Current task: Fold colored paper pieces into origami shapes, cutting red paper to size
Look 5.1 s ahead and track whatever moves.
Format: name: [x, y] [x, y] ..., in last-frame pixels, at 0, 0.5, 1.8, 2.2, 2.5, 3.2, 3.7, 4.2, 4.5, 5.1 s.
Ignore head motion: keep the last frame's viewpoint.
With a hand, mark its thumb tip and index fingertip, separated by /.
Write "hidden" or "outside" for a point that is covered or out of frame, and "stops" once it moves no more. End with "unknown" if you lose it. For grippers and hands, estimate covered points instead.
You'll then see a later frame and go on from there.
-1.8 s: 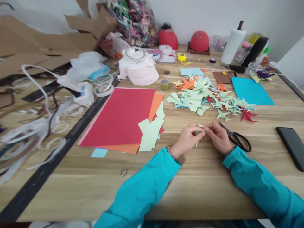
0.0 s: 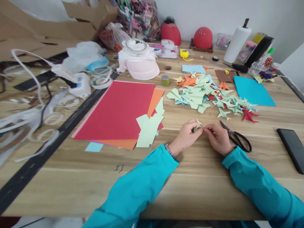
left hand: [203, 129]/[200, 135] [203, 128]/[200, 134] [204, 129]/[206, 132] [204, 129]/[203, 136] [204, 129]/[202, 136] [204, 133]/[202, 138] [205, 134]/[203, 139] [205, 135]/[204, 140] [205, 133]/[204, 138] [204, 132]/[202, 137]
right hand: [204, 130]/[202, 130] [204, 131]/[202, 130] [205, 128]/[206, 134] [204, 129]/[206, 134] [204, 130]/[205, 134] [204, 132]/[206, 137] [203, 135]/[207, 141] [204, 135]/[207, 140] [206, 134]/[207, 137] [204, 132]/[205, 135]

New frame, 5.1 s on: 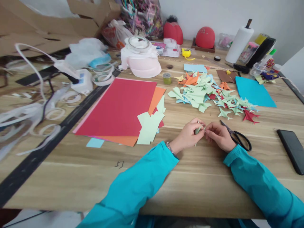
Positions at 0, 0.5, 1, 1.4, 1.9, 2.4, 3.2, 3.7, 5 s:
light green origami paper airplane: [198, 130] [197, 130] [197, 130] [197, 130] [199, 129] [200, 129] [201, 130] [200, 130] [202, 122]
left hand: [205, 131]/[203, 136] [203, 131]/[201, 135] [203, 131]/[203, 134] [201, 128]/[203, 132] [202, 127]/[204, 130] [204, 128]/[207, 131] [205, 129]/[207, 130] [204, 129]/[206, 130] [203, 121]/[204, 120]
right hand: [205, 131]/[206, 133] [202, 131]/[204, 133] [204, 134]/[205, 138] [203, 134]/[201, 133] [208, 128]/[206, 127] [206, 126]/[205, 130] [206, 127]/[206, 130] [206, 127]/[206, 130] [206, 126]/[208, 126]

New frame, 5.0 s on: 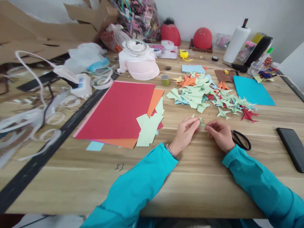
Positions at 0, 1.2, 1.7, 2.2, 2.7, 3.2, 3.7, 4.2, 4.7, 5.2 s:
light green origami paper airplane: [200, 123] [207, 131] [208, 132] [208, 131] [204, 130] [198, 125] stops
left hand: [201, 122]/[203, 121] [207, 132]/[208, 127] [208, 132]/[208, 128] [207, 132]/[214, 124] [209, 136]/[215, 129] [204, 127]/[206, 122] stops
right hand: [204, 127]/[207, 127] [211, 121]/[211, 127] [211, 121]/[211, 127] [212, 119]/[211, 125] [209, 121]/[208, 126] [203, 131]/[203, 129] [204, 128]/[203, 128] stops

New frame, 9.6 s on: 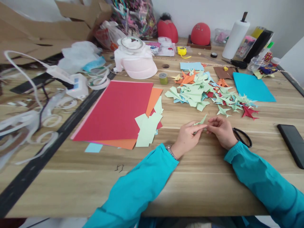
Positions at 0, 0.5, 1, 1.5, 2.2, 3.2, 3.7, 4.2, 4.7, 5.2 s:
left hand: [202, 129]/[209, 126] [201, 124]/[204, 119] [202, 126]/[206, 122] [201, 129]/[205, 125] [202, 128]/[205, 118] [200, 133]/[206, 117] [200, 136]/[206, 118] [200, 135]/[205, 117] [201, 128]/[203, 116] [201, 127]/[203, 115]
right hand: [203, 126]/[209, 122] [204, 128]/[203, 125] [203, 130]/[202, 128] [202, 133]/[201, 130] [201, 133]/[202, 134] [200, 134]/[202, 134] [199, 137]/[202, 135] [199, 135]/[203, 134] [199, 133]/[203, 133] [200, 129]/[200, 131]

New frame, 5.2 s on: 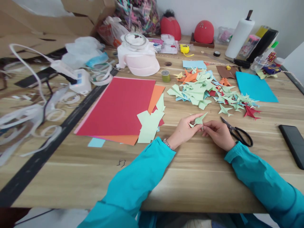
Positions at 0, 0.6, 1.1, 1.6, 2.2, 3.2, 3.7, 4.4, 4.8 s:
left hand: [202, 126]/[205, 113] [204, 125]/[204, 115] [202, 123]/[201, 113] [202, 124]/[202, 113] [203, 124]/[203, 114] [202, 121]/[200, 112] [203, 122]/[200, 112] [204, 121]/[199, 108] [201, 118]/[190, 104]
right hand: [202, 127]/[201, 129] [203, 127]/[205, 131] [203, 126]/[202, 130] [202, 127]/[202, 130] [202, 128]/[203, 131] [204, 126]/[206, 127] [204, 124]/[204, 127] [203, 125]/[203, 128] [206, 122]/[205, 126]

